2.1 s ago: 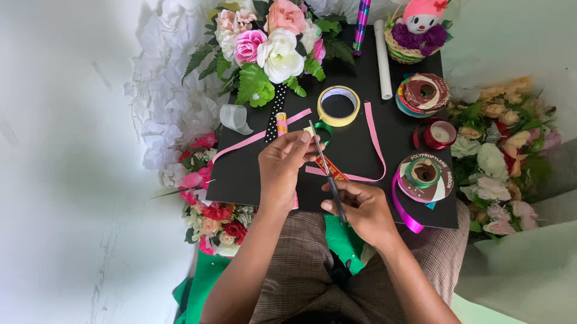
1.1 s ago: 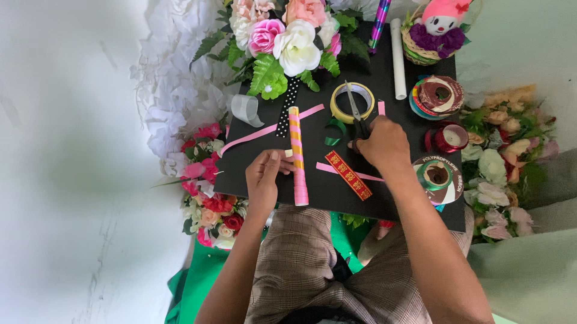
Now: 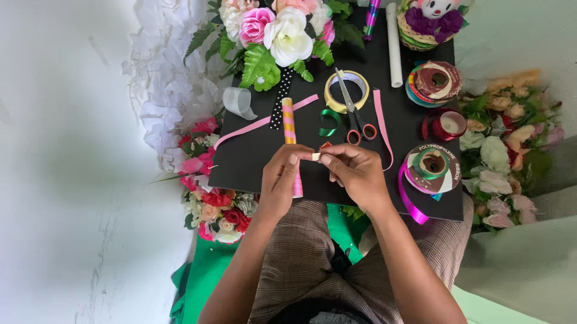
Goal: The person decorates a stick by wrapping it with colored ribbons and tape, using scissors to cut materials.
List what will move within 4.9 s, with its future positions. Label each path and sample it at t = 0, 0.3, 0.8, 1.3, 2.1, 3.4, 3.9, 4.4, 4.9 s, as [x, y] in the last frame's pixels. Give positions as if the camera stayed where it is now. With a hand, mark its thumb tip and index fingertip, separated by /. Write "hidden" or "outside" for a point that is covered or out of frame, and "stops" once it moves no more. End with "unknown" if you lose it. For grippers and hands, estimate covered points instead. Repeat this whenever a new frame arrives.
red ribbon with gold print: [326, 146] [326, 146] [350, 167] [347, 163] [358, 161] [388, 181] [396, 180] [396, 178] [379, 170]
small piece of cream tape: [316, 157] [323, 158] [362, 154] [361, 149] [359, 161] [372, 159] [372, 156] [368, 159] [358, 155]
left hand: [293, 153]/[315, 157] [305, 154]/[325, 159] [306, 151]/[315, 140] [318, 168]/[323, 161] [344, 151]/[348, 143] [366, 169]/[370, 160] [370, 170]/[373, 161] [371, 174]/[375, 165] [356, 167]/[358, 156]
right hand: [324, 157]/[321, 151] [326, 160]/[328, 152] [357, 175]/[367, 154] [352, 179]/[362, 151] [343, 190]/[365, 160] [376, 159]/[376, 157] [371, 160]/[376, 156] [367, 161]/[383, 135] [360, 173]/[362, 165]

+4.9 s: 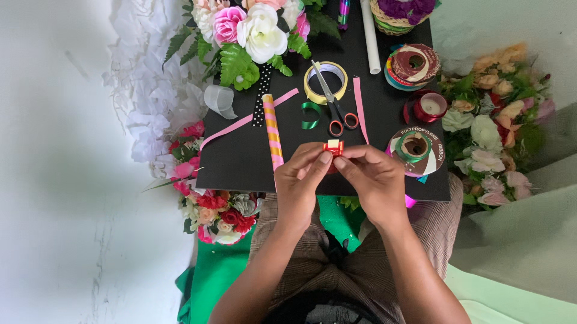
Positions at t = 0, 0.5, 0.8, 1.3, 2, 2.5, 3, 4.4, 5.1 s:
pink and gold striped stick: [275, 143] [275, 143] [275, 143] [275, 145] [320, 185] [325, 191] [322, 202] [321, 202] [321, 208]
red ribbon with gold print: [334, 153] [330, 159] [342, 159] [357, 160] [357, 141] [365, 143] [367, 153] [365, 156] [359, 157]
small piece of cream tape: [333, 143] [323, 154] [340, 146] [352, 153] [338, 142] [343, 146] [345, 157] [338, 159] [338, 163]
left hand: [330, 156]/[332, 145] [331, 157]/[330, 157] [334, 165]/[326, 142] [277, 127]/[265, 121] [340, 179]/[327, 155] [345, 184]/[332, 163] [346, 194]/[336, 171] [336, 164]/[349, 179] [327, 159]/[342, 185]
right hand: [337, 162]/[339, 153] [328, 172]/[332, 163] [345, 162]/[348, 159] [364, 160]/[364, 155] [346, 144]/[350, 144] [345, 149]/[352, 129] [347, 158]/[346, 147] [343, 163]/[342, 152] [343, 159]/[338, 147]

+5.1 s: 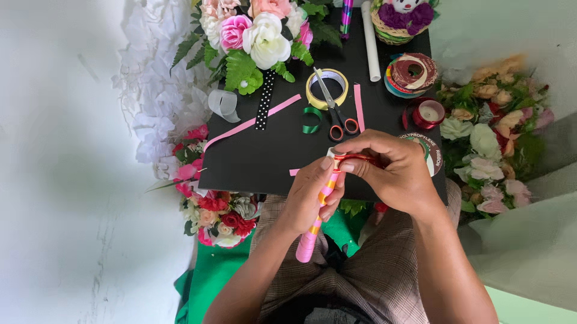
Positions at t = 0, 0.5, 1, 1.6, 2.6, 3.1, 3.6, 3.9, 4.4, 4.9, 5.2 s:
pink and gold striped stick: [319, 207] [321, 210] [325, 210] [323, 198] [325, 186] [326, 200] [331, 207] [329, 186] [327, 198] [331, 203] [332, 207]
red ribbon with gold print: [356, 157] [356, 157] [345, 160] [348, 158] [344, 158] [344, 159] [348, 159] [345, 156] [348, 161] stops
left hand: [325, 159]/[340, 186] [324, 160]/[341, 188] [327, 163]/[352, 172] [324, 166]/[346, 165] [326, 166]/[344, 172] [324, 166]/[350, 177] [329, 169]/[354, 170] [329, 165]/[344, 167] [323, 170]/[348, 172] [322, 174]/[354, 181] [323, 172]/[356, 181]
right hand: [341, 160]/[336, 147] [342, 161]/[338, 151] [343, 161]/[339, 151] [342, 162]/[339, 144] [345, 162]/[341, 141] [346, 158]/[345, 142] [353, 157]/[346, 150] [348, 159]/[343, 140] [362, 154]/[362, 137] [355, 158]/[355, 143] [354, 157]/[351, 144]

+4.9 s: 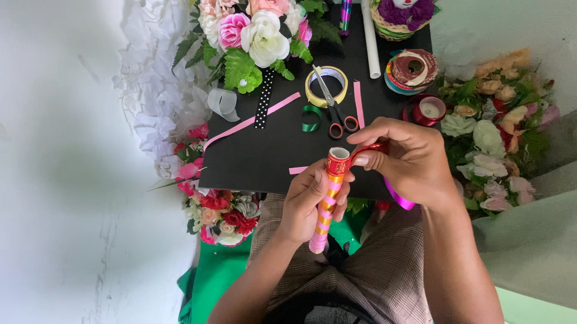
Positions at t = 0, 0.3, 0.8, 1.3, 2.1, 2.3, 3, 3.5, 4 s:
pink and gold striped stick: [328, 202] [329, 205] [332, 209] [329, 202] [330, 191] [331, 195] [335, 203] [336, 211] [336, 221]
red ribbon with gold print: [343, 164] [343, 162] [344, 160] [346, 148] [348, 165] [346, 165] [342, 169] [341, 177] [340, 181]
left hand: [319, 172]/[351, 179] [320, 170]/[353, 179] [324, 165]/[358, 183] [343, 167]/[349, 163] [324, 178]/[348, 174] [325, 179]/[351, 177] [327, 181]/[354, 186] [326, 187]/[353, 201] [326, 196]/[348, 212]
right hand: [352, 156]/[352, 141] [351, 155]/[347, 142] [353, 152]/[346, 146] [353, 144]/[351, 140] [365, 163]/[374, 138] [365, 159]/[375, 137] [355, 158]/[361, 134] [351, 166]/[353, 144] [349, 175]/[349, 152]

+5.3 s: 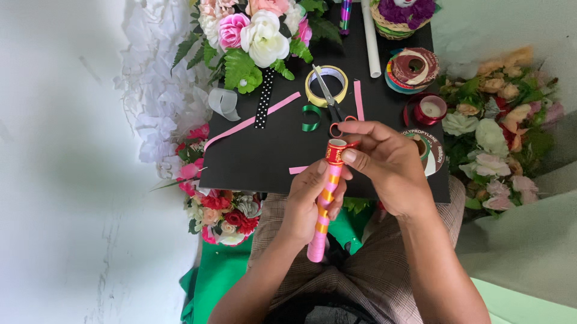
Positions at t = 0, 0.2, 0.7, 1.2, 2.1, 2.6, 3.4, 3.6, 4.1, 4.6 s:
pink and gold striped stick: [325, 202] [324, 200] [324, 195] [328, 201] [333, 209] [333, 214] [331, 194] [326, 194] [320, 199] [320, 202]
left hand: [325, 165]/[348, 179] [324, 163]/[350, 174] [324, 157]/[345, 165] [324, 164]/[351, 172] [328, 167]/[355, 186] [327, 167]/[355, 191] [321, 161]/[352, 177] [326, 161]/[346, 172] [321, 164]/[344, 178] [319, 164]/[343, 176]
right hand: [343, 154]/[341, 129] [344, 151]/[349, 151] [349, 151]/[358, 162] [350, 146]/[357, 156] [348, 156]/[357, 165] [348, 159]/[353, 159] [339, 156]/[336, 156] [331, 153]/[335, 149] [331, 157]/[334, 157] [330, 157]/[331, 158]

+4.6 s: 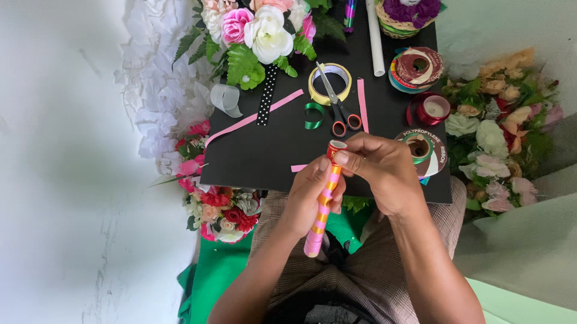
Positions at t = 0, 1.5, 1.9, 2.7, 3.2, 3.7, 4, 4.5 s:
pink and gold striped stick: [324, 200] [288, 183] [289, 182] [289, 183] [288, 180] [288, 179] [290, 180] [292, 182]
red ribbon with gold print: [334, 152] [296, 136] stops
small piece of cream tape: hidden hidden hidden [320, 65] [302, 127] [298, 135] stops
left hand: [324, 161]/[347, 175] [290, 141]/[308, 155] [290, 141]/[309, 154] [290, 142]/[308, 154] [289, 142]/[307, 153] [291, 139]/[308, 150] [293, 140]/[309, 151] [293, 144]/[311, 149]
right hand: [335, 155]/[336, 156] [331, 70]/[330, 68] [328, 69]/[329, 70] [325, 69]/[324, 70] [308, 128]/[308, 129] [304, 132]/[305, 136] [306, 134]/[308, 139] [308, 129]/[309, 136]

